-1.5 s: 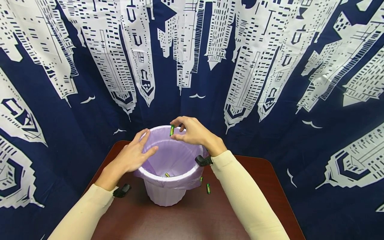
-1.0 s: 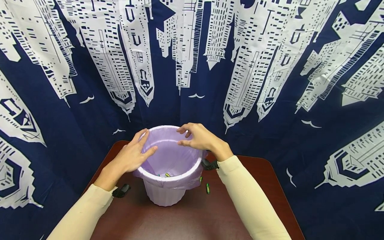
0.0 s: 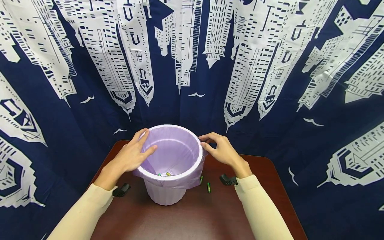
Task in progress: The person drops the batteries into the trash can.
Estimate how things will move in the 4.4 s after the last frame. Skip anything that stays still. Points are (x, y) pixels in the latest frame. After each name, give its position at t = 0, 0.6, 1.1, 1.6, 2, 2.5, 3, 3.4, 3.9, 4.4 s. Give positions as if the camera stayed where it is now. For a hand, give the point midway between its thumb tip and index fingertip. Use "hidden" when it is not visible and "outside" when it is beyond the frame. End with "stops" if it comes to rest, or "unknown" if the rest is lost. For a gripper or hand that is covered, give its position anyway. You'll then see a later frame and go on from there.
green and black battery: (209, 187) (209, 187) (209, 187) (209, 187) (209, 187) (208, 189) (208, 189) (209, 188) (210, 182) (210, 172)
right hand: (205, 143) (210, 158) (211, 172) (212, 183) (211, 187) (212, 189) (212, 189) (212, 189) (213, 182) (212, 173)

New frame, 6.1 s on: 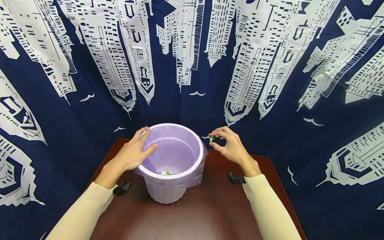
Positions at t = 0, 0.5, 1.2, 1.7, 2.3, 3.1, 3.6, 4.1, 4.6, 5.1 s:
green and black battery: (211, 139) (203, 131) (185, 124) (174, 123) (171, 122) hidden hidden hidden hidden hidden
right hand: (213, 140) (206, 132) (188, 126) (177, 124) (174, 124) (177, 129) (190, 129) (202, 135) (210, 144) (212, 160)

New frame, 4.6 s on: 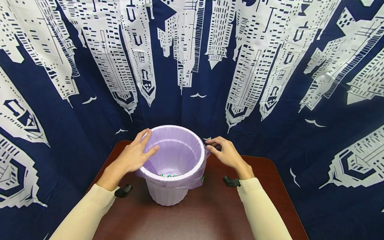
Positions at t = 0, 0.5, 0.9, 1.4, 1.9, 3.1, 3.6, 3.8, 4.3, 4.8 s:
green and black battery: (203, 179) (203, 179) (203, 179) (203, 179) (203, 179) (204, 181) (206, 178) (208, 177) (213, 170) (215, 161)
right hand: (211, 146) (213, 161) (211, 172) (207, 179) (205, 182) (207, 183) (209, 180) (211, 179) (216, 171) (217, 162)

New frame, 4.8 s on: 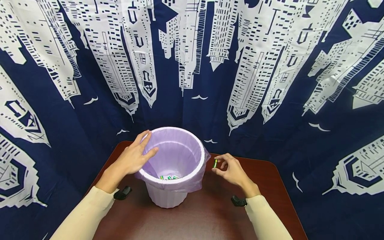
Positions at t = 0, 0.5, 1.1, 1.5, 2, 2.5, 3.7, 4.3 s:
green and black battery: (215, 164) (218, 154) (216, 144) (210, 136) (196, 131) (178, 130) (166, 152) hidden
right hand: (218, 165) (220, 155) (219, 145) (213, 138) (198, 133) (181, 131) (170, 134) (178, 135)

